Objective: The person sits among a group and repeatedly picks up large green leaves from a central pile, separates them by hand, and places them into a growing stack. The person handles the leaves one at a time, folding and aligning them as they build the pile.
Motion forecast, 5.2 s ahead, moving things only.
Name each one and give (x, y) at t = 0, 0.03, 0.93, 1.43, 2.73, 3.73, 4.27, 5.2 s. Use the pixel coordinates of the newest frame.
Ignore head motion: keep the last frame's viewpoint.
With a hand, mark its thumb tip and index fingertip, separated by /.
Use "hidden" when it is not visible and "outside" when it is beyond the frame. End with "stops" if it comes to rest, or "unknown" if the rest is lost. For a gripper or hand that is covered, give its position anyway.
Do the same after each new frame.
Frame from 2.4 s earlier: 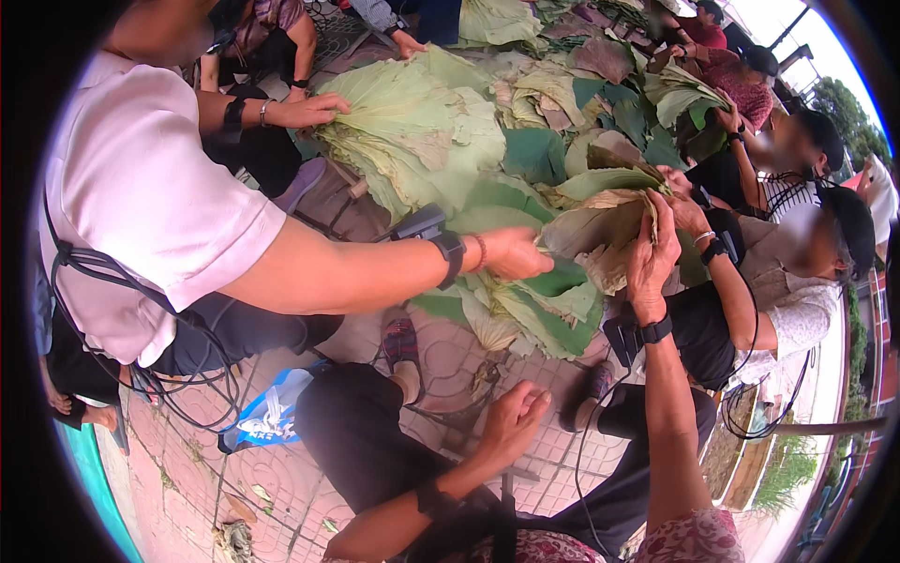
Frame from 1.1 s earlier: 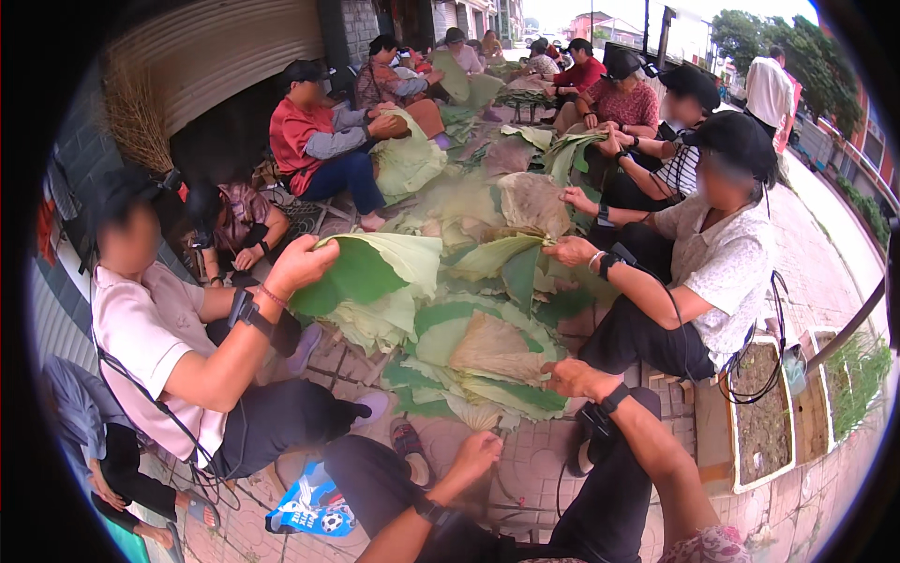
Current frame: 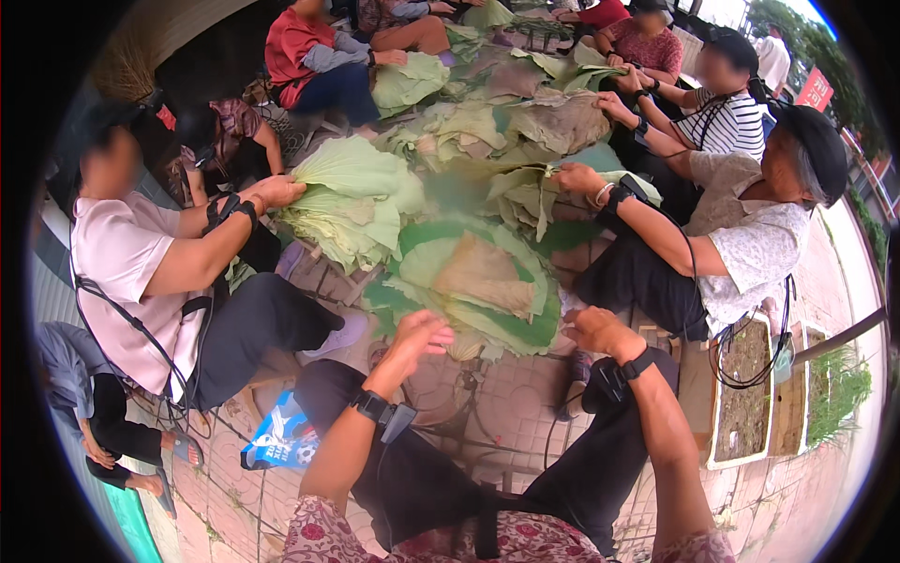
stack of large green leaves: (464, 289) (464, 289) (452, 282) (454, 285) (459, 317) (499, 398) (494, 394) (490, 404)
dry brown leaf: (485, 276) (485, 276) (470, 263) (472, 265) (474, 299) (510, 398) (514, 395) (461, 366)
pale green folded leaf: hidden hidden hidden hidden hidden (460, 433) (464, 435) (477, 440)
left hand: (443, 318)/(446, 322) (441, 320)/(445, 323) (432, 329)/(437, 333) (449, 348)/(452, 350) (438, 341)/(440, 338) (439, 337)/(440, 336) (449, 390)/(447, 384) (477, 378)/(473, 376)
right hand: (567, 334)/(568, 323) (566, 334)/(566, 323) (467, 334)/(471, 281) (476, 334)/(470, 295) (491, 360)/(478, 340) (501, 454)/(497, 436) (495, 424)/(494, 416) (509, 410)/(492, 394)

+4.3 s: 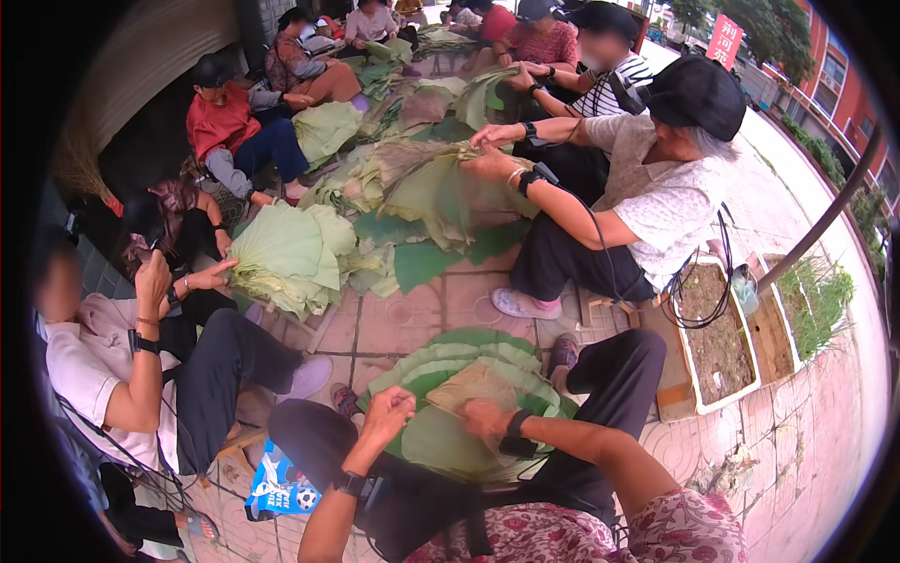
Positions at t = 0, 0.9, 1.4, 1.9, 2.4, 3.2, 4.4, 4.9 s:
dry brown leaf: (474, 391) (429, 369) (413, 383) (386, 394) (402, 394) (409, 356) (430, 236) (411, 255)
pale green folded leaf: (443, 443) (453, 442) (453, 442) (444, 459) (434, 418) (415, 331) (438, 210) (407, 260)
left hand: (412, 401)/(410, 397) (433, 383)/(432, 384) (353, 358)/(352, 358) (325, 365)/(325, 361) (334, 366)/(335, 365) (450, 408)/(436, 389) (452, 425)/(453, 410) (443, 437)/(447, 413)
right hand: (471, 427)/(468, 420) (472, 405)/(452, 395) (472, 415)/(460, 400) (487, 480)/(470, 453) (484, 421)/(479, 416) (434, 373)/(433, 372) (448, 253)/(445, 241) (432, 274)/(427, 262)

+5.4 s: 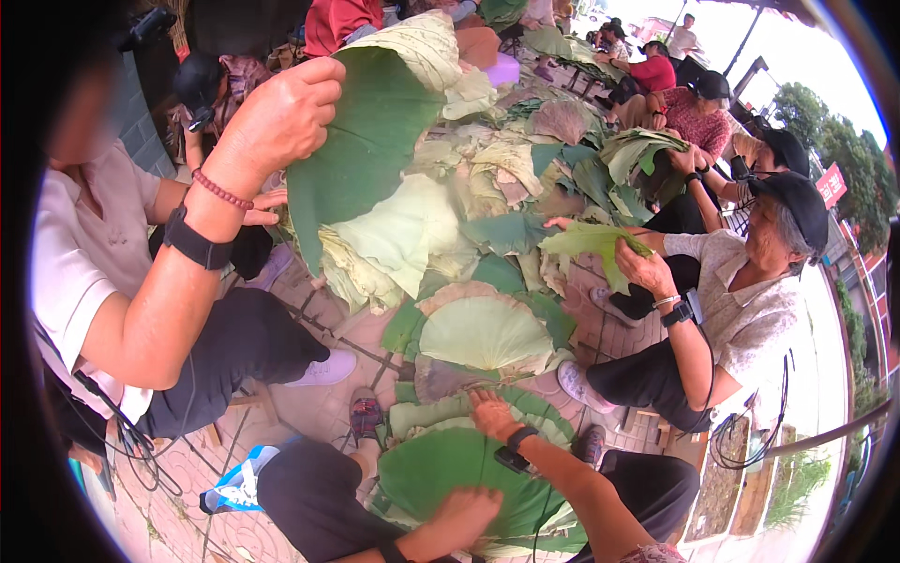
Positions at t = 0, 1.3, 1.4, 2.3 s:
bunch of dark green folded leaves: (461, 476) (461, 476) (461, 476) (480, 469)
left hand: (477, 517)/(490, 498) (453, 478)/(449, 468) (454, 479)/(449, 468) (464, 479)/(444, 482)
right hand: (472, 419)/(472, 392) (471, 540)/(457, 509) (469, 540)/(457, 511) (501, 503)/(496, 480)

